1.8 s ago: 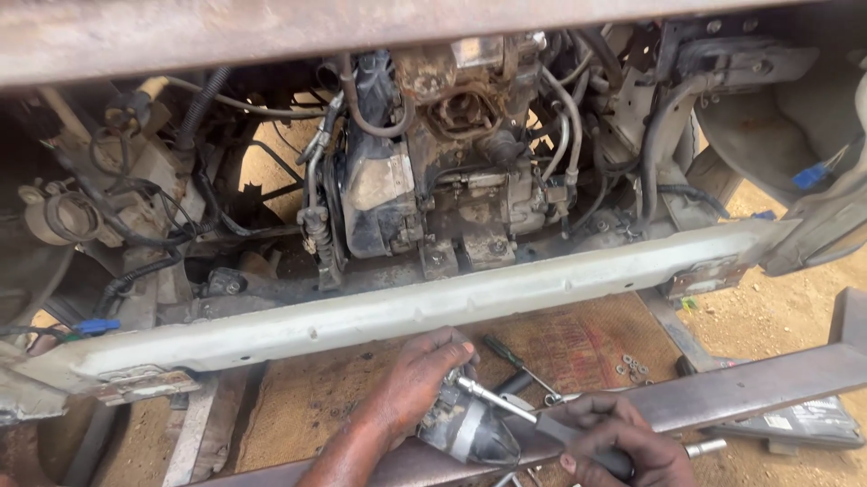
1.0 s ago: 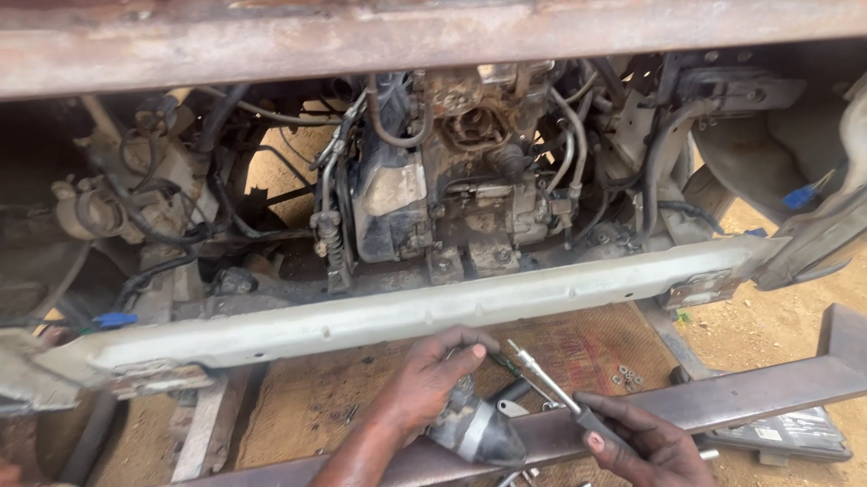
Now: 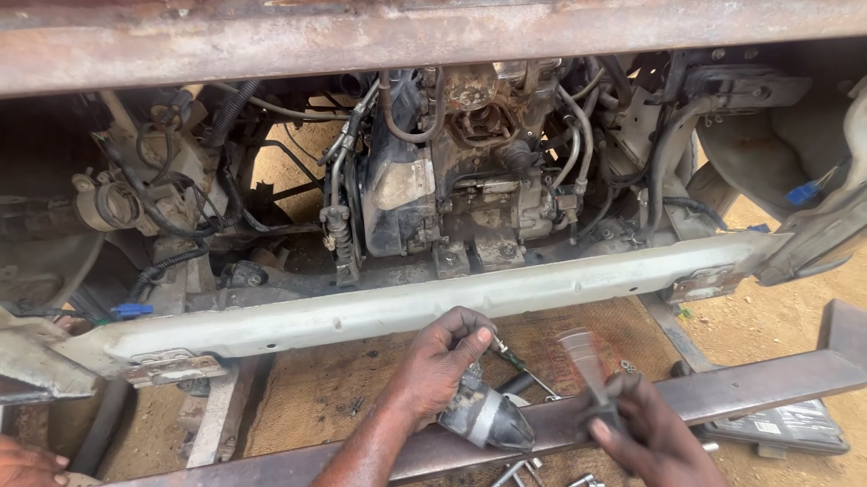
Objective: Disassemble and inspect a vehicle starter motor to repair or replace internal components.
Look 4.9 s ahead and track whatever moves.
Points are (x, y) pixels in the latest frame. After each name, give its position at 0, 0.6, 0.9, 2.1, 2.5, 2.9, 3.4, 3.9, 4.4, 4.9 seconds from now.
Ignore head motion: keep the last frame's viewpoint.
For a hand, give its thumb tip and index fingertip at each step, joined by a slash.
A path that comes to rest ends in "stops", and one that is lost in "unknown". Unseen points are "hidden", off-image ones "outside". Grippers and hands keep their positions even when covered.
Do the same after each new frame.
black-handled socket driver: (601, 403) (605, 444) (596, 441) (550, 424) (554, 435) (556, 413) (542, 375) (565, 418) (568, 433) (570, 426)
dark starter nose housing: (488, 418) (497, 424) (498, 426) (498, 419) (518, 434) (529, 429) (512, 415) stops
left hand: (489, 335)/(493, 337) (504, 352)/(502, 338) (501, 351)/(493, 348) (479, 356)/(492, 362) (519, 373)/(511, 380) (515, 375)/(509, 381) (494, 363)/(493, 364) (486, 351)/(490, 375) (491, 357)/(501, 382) (490, 354)/(499, 379)
right hand: (594, 421)/(594, 395) (618, 445)/(612, 468) unknown

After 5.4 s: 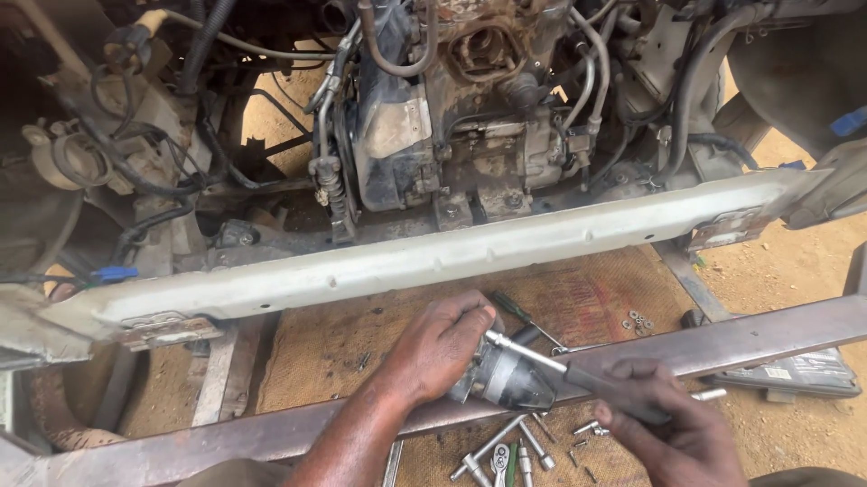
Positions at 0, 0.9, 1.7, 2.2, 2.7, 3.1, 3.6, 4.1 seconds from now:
black-handled socket driver: (570, 375) (570, 380) (563, 397) (573, 379) (566, 396) (571, 383) stops
dark starter nose housing: (509, 379) (507, 384) (509, 397) (509, 388) (508, 395) (510, 386) stops
right hand: (607, 390)/(599, 381) (614, 399)/(597, 390) (618, 397)/(606, 380) (622, 406)/(622, 382) (602, 400)/(609, 371) (605, 401)/(600, 391) (615, 391)/(606, 383) (577, 404)/(579, 376)

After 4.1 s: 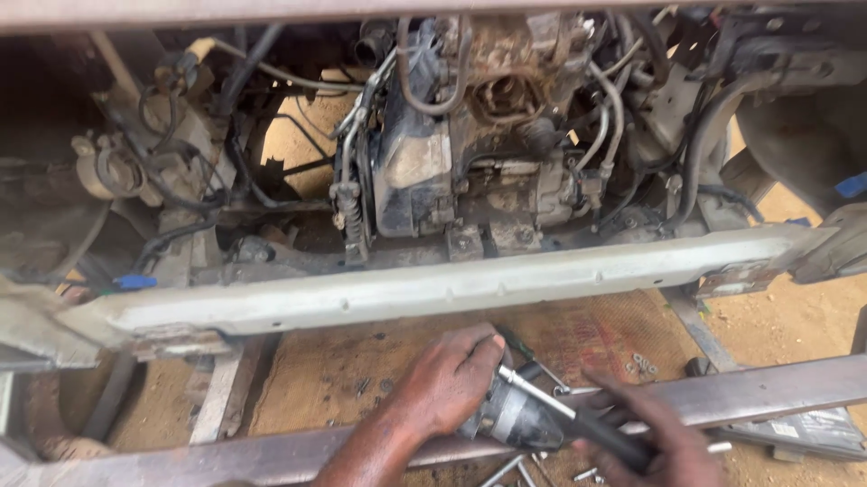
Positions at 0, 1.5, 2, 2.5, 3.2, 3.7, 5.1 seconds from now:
black-handled socket driver: (580, 421) (559, 345) hidden hidden hidden hidden hidden
dark starter nose housing: (518, 415) (509, 412) (505, 409) (512, 405) (531, 383) (516, 361) (517, 372)
silver starter end plate: hidden hidden hidden (484, 352) (455, 351) (449, 345) (454, 351)
left hand: (495, 337)/(500, 365) (501, 327)/(507, 349) (506, 330)/(491, 344) (484, 315)/(490, 342) (439, 302)/(480, 317) (420, 313)/(456, 318) (429, 309)/(475, 324)
right hand: (584, 438)/(587, 410) (519, 360)/(519, 351) unknown

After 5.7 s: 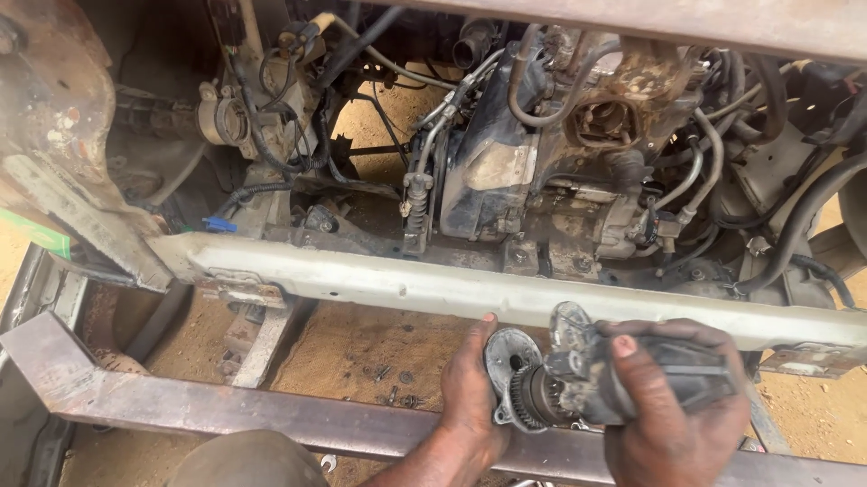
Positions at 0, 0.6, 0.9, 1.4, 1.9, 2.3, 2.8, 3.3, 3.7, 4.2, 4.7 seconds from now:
dark starter nose housing: (637, 375) (716, 357) (707, 360) (620, 383) (673, 383) (745, 391) outside outside stops
silver starter end plate: (512, 372) (525, 369) (512, 345) (446, 293) (456, 306) (465, 308) (485, 324) (507, 346) (519, 366) (514, 355) (518, 395)
starter drive gear assembly: (538, 396) (562, 394) (545, 369) (493, 311) (512, 326) (515, 334) (523, 350) (560, 379) (576, 401) (678, 389) (661, 396)
left hand: (479, 324)/(516, 338) (488, 319)/(528, 339) (469, 292)/(511, 308) (406, 246)/(456, 254) (424, 256)/(458, 268) (429, 259)/(461, 271) (446, 269)/(480, 288) (472, 293)/(505, 315) (493, 309)/(523, 343) (513, 279)/(507, 331) (526, 329)/(520, 360)
right hand: (634, 345)/(660, 336) (736, 354)/(680, 340) (714, 349)/(662, 335) (678, 339)/(636, 331) (732, 342)/(689, 340) (806, 362)/(794, 358) (821, 459)/outside (699, 433)/(721, 345) (545, 431)/(564, 366) (649, 425)/(660, 353) (713, 426)/(659, 367)

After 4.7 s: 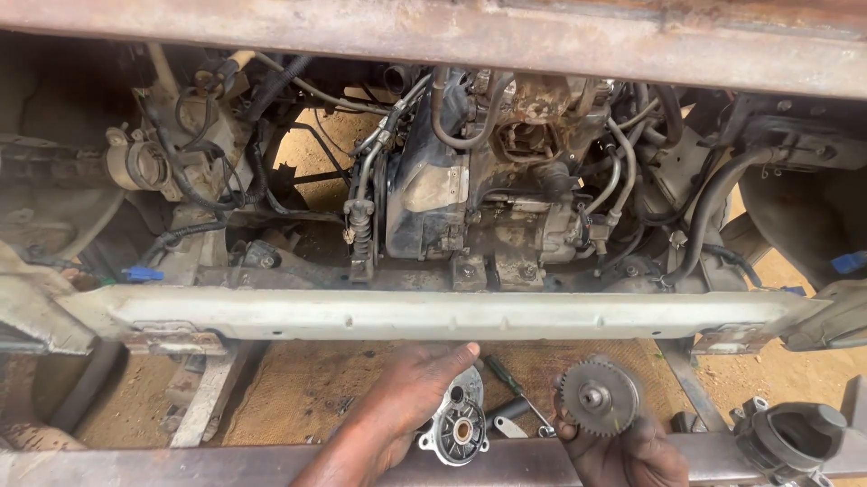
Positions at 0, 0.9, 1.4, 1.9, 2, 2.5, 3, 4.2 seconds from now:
silver starter end plate: (457, 419) (309, 395) (79, 460) (80, 468) stops
starter drive gear assembly: (599, 398) (595, 389) (553, 390) (526, 399) (522, 399) (522, 394) (514, 399) (548, 382)
left hand: (467, 350)/(467, 380) (291, 355)/(286, 351) (38, 450)/(25, 457) (109, 427)/(102, 395) (297, 441)/(317, 381) (492, 434)/(506, 357) (486, 417)/(479, 346) (449, 438)/(448, 359)
right hand: (645, 420)/(595, 369) (645, 404)/(598, 367) (598, 400)/(552, 372) (560, 405)/(525, 370) (553, 409)/(524, 368) (546, 400)/(515, 378) (534, 408)/(513, 389) (568, 393)/(547, 367)

